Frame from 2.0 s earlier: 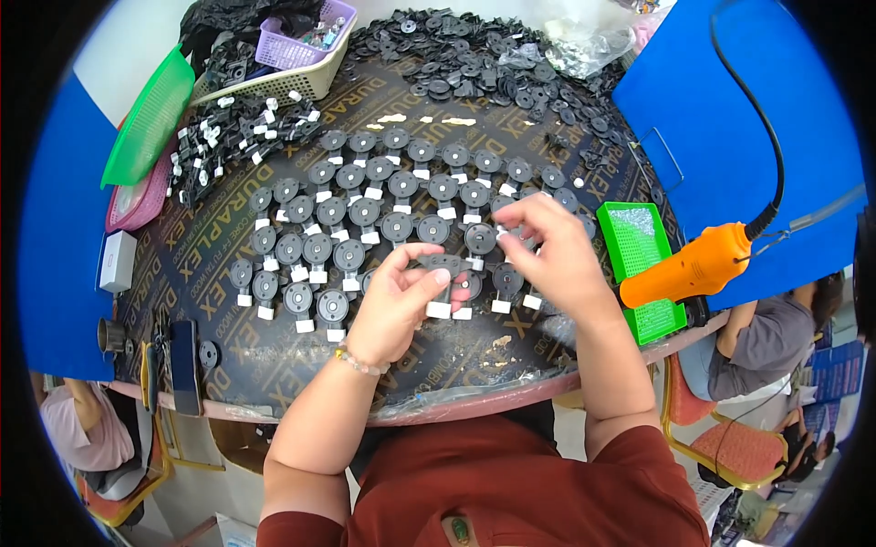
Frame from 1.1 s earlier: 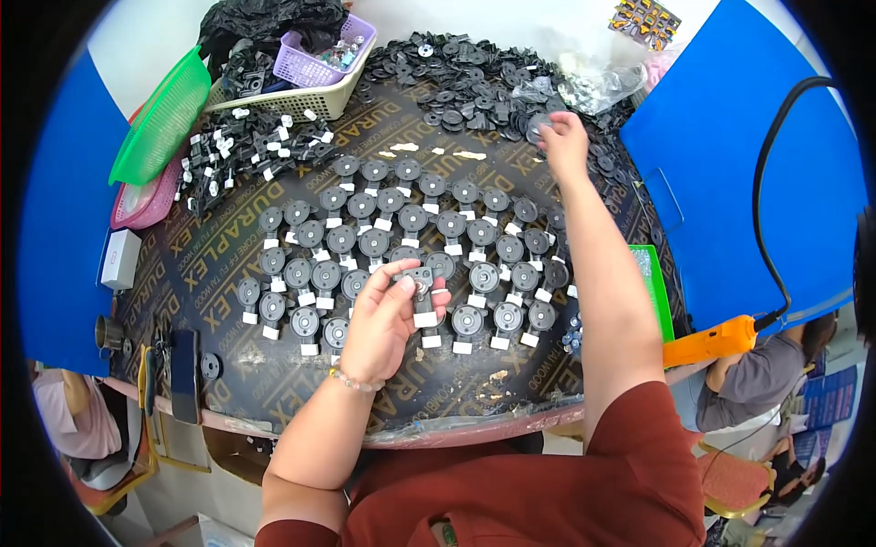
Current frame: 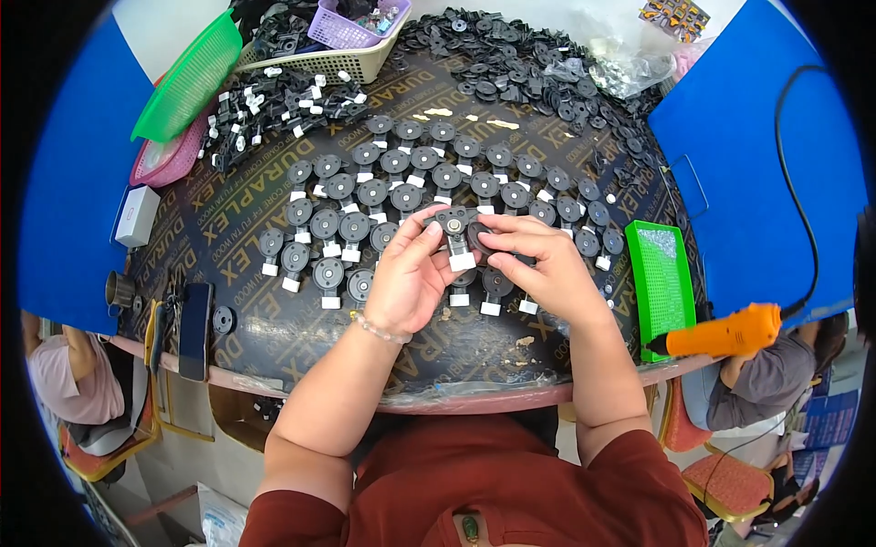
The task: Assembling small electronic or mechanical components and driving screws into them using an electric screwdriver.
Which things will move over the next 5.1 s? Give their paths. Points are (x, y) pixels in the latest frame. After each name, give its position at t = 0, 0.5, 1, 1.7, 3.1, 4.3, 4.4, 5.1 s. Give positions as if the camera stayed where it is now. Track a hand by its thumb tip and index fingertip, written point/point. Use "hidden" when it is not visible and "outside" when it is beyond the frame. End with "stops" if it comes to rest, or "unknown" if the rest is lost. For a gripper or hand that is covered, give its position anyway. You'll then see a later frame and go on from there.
black bracket with white tab: (457, 235) (469, 266) (462, 260) (461, 278) (296, 320) stops
round black plastic disc: (480, 238) (482, 247) (481, 250) (475, 265) (298, 298) stops
left hand: (434, 224)/(448, 208) (460, 243)/(474, 223) (474, 252)/(477, 226) (457, 263)/(470, 242) (243, 159)/(239, 147) (477, 263)/(467, 214) (479, 264)/(467, 212) (474, 249)/(486, 218)
right hand: (492, 267)/(487, 238) (476, 273)/(494, 226) (478, 276)/(493, 233) (466, 294)/(487, 246) (603, 281)/(609, 264) (602, 293)/(604, 294) (603, 291)/(605, 292) (503, 255)/(508, 247)

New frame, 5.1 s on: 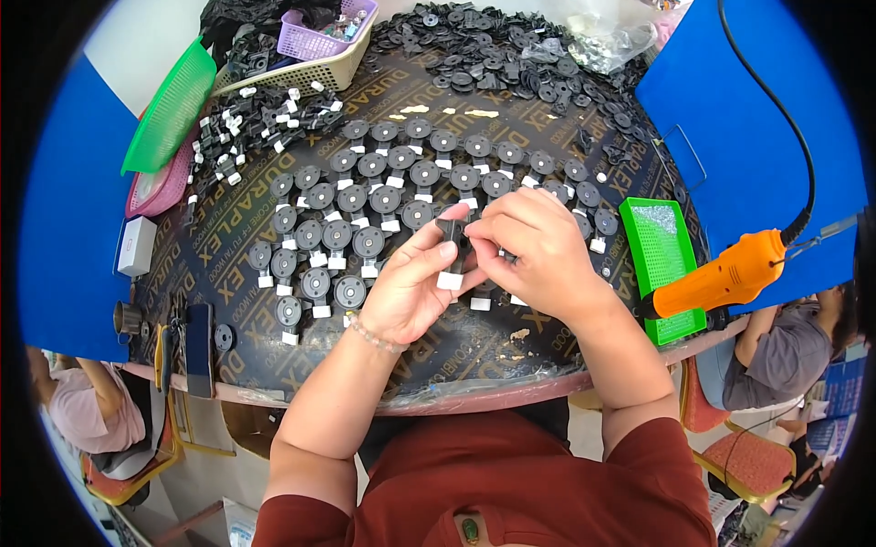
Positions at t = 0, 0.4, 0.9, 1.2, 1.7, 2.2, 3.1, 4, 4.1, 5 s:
black bracket with white tab: (452, 249) (463, 245) (444, 253) (442, 249) (445, 238) (456, 250) (467, 269) (335, 329) (339, 342) (320, 352)
round black plastic disc: hidden hidden hidden (543, 92) (494, 135) (481, 231) (477, 247) (339, 324) (344, 339) (317, 329)
left hand: (452, 245)/(464, 212) (451, 235)/(466, 213) (443, 244)/(449, 227) (425, 233)/(448, 220) (425, 225)/(445, 211) (443, 234)/(462, 218) (450, 243)/(471, 224) (358, 339)/(335, 302) (347, 346)/(323, 312) (237, 169)/(229, 154)
right hand: (482, 249)/(485, 240) (517, 217)/(513, 201) (562, 101)/(557, 90) (544, 103)/(546, 97) (489, 139)/(489, 127) (490, 259)/(493, 244) (488, 274)/(484, 241) (550, 267)/(554, 224) (559, 265)/(562, 224) (604, 239)/(605, 212)

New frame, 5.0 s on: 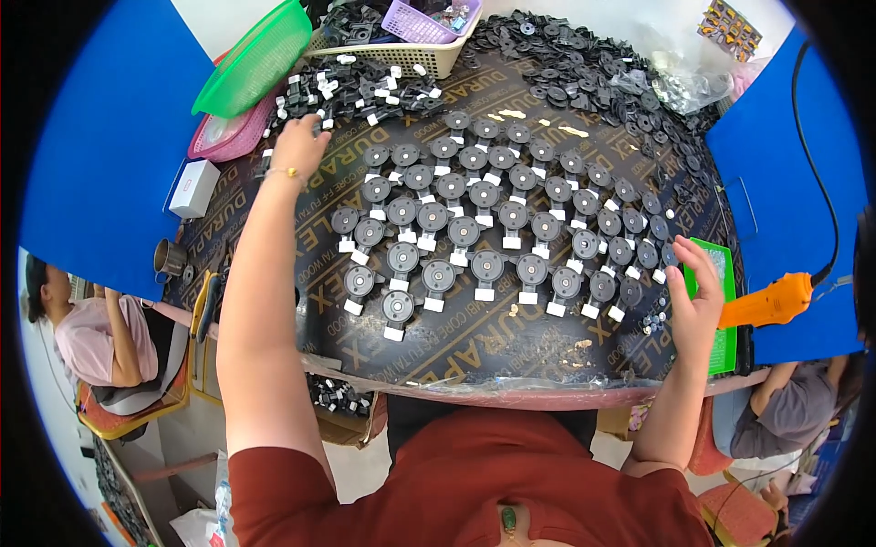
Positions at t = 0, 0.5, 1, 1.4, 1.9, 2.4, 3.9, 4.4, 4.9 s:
black bracket with white tab: hidden (297, 132) (570, 249) (575, 282) (580, 294) (558, 289) (541, 241) (555, 254) (567, 279)
round black plastic disc: hidden hidden hidden hidden hidden (659, 158) (573, 189) (577, 246) (578, 260)
left hand: (323, 133)/(316, 117) (310, 141)/(298, 118) (554, 253)/(560, 214) (566, 282)/(569, 250) (574, 293)/(581, 264) (559, 286)/(564, 266) (522, 235)/(527, 214) (539, 245)/(550, 224) (551, 259)/(566, 237)
right hand: (671, 271)/(676, 247) (660, 302)/(662, 299) (644, 326)/(645, 325) (645, 307)/(650, 305) (611, 278)/(613, 266) (660, 163)/(664, 156) (586, 181)/(576, 186) (574, 274)/(581, 252) (569, 288)/(579, 247)

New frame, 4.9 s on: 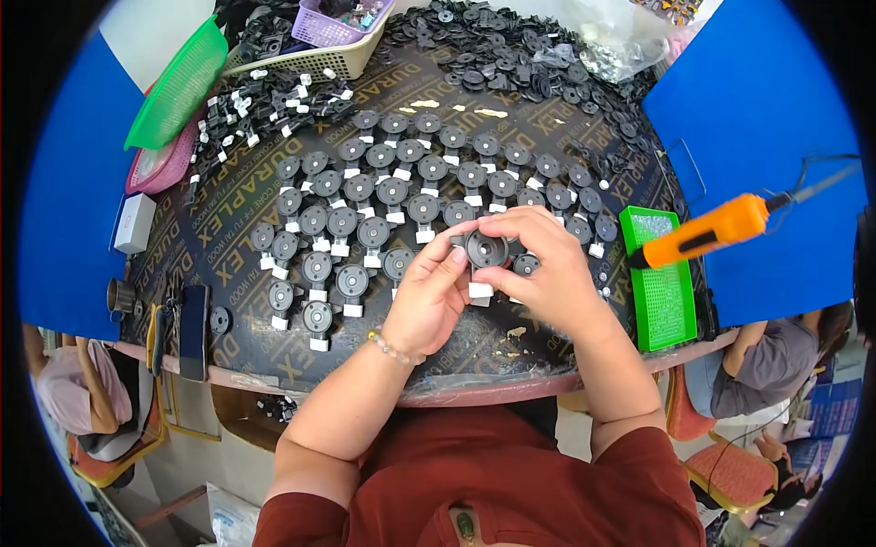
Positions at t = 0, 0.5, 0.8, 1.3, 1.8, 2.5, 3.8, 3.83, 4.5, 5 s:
black bracket with white tab: (476, 269) (462, 288) (390, 345) (359, 349) stops
round black plastic disc: (486, 248) (469, 272) (394, 339) (359, 328) stops
black bracket with white tab: hidden hidden hidden hidden (192, 188) (448, 270) (476, 291) (477, 291) (477, 282) (476, 284)
left hand: (461, 249)/(478, 224) (474, 273)/(477, 246) (406, 345)/(394, 311) (361, 325)/(331, 315) (200, 195)/(189, 187) (435, 259)/(437, 231) (484, 289)/(488, 266) (484, 289)/(488, 267) (461, 272)/(476, 252) (460, 273)/(474, 253)
right hand: (483, 279)/(487, 234) (491, 286)/(498, 227) (538, 268)/(544, 227) (582, 253)/(587, 226) (628, 266)/(632, 258) (604, 275)/(605, 277) (566, 222)/(567, 207) (568, 211)/(569, 194) (606, 125)/(606, 122) (579, 123)/(581, 115)

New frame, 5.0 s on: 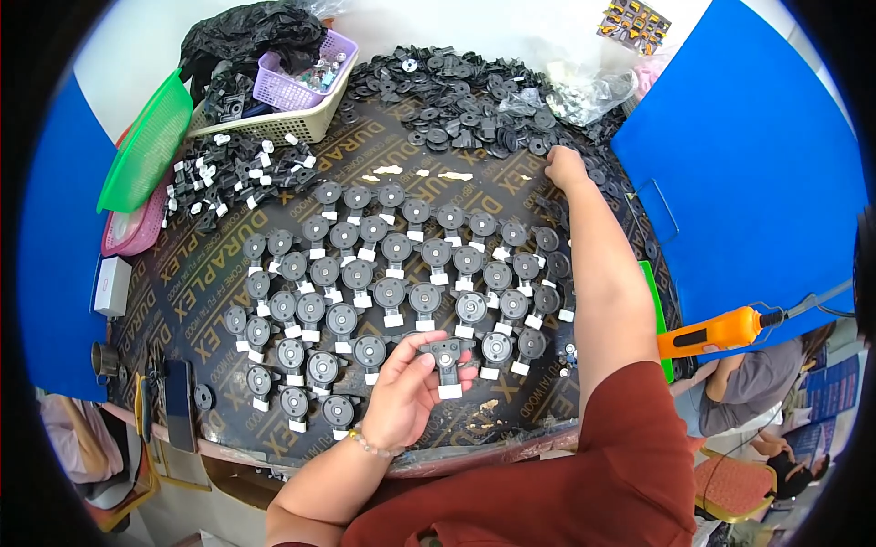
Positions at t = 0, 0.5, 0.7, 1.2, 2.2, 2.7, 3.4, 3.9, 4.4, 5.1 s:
black bracket with white tab: (446, 365) (448, 364) (444, 363) (446, 363) (452, 377) (449, 373) (455, 395) (296, 407) (241, 384) (243, 388)
round black plastic disc: hidden hidden hidden (548, 183) (458, 369) (470, 356) (463, 378) (297, 408) (239, 370) (240, 369)
left hand: (430, 356)/(443, 334) (431, 351)/(445, 329) (428, 348)/(442, 326) (428, 350)/(441, 327) (432, 351)/(445, 326) (436, 354)/(450, 331) (438, 357)/(461, 340) (316, 397)/(301, 368) (240, 349)/(234, 338) (266, 203)/(252, 200)
right hand: (548, 170)/(550, 161) (559, 192)/(547, 181) (554, 192)/(544, 178) (554, 190)/(553, 180) (459, 381)/(464, 336) (470, 372)/(472, 344) (472, 395)/(465, 346) (528, 369)/(541, 308) (564, 326)/(570, 289) (608, 266)/(616, 245)

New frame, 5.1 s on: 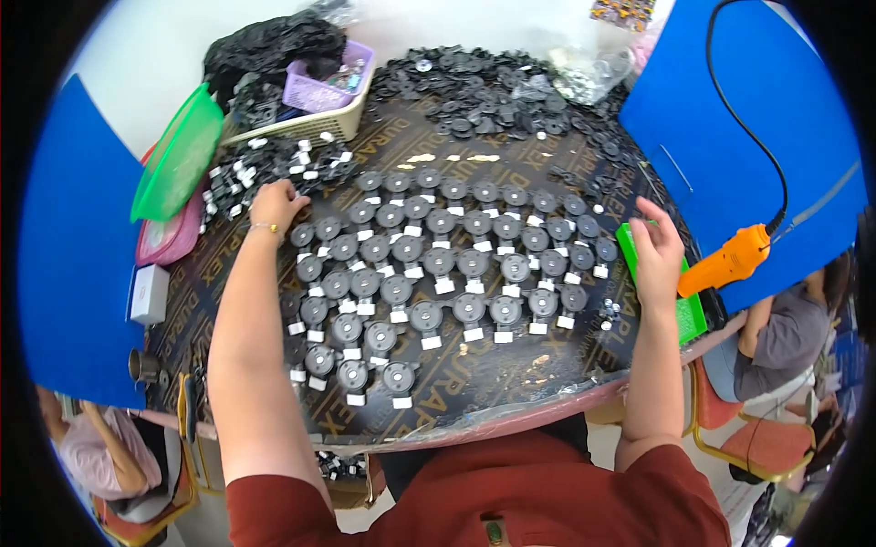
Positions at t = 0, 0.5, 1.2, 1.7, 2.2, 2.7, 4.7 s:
black bracket with white tab: (297, 196) (248, 228) (489, 314) (490, 309) (492, 316) (495, 317) (517, 338)
round black plastic disc: hidden hidden hidden (552, 157) (576, 358) (576, 358) (538, 336)
left hand: (301, 203)/(287, 201) (257, 245)/(253, 220) (472, 313)/(475, 278) (483, 308)/(479, 281) (485, 313)/(482, 284) (488, 314)/(486, 286) (504, 327)/(520, 308)
right hand: (629, 220)/(633, 200) (554, 142)/(554, 137) (519, 142)/(515, 135) (558, 161)/(554, 158) (593, 328)/(592, 319) (606, 316)/(605, 315) (534, 349)/(546, 312)

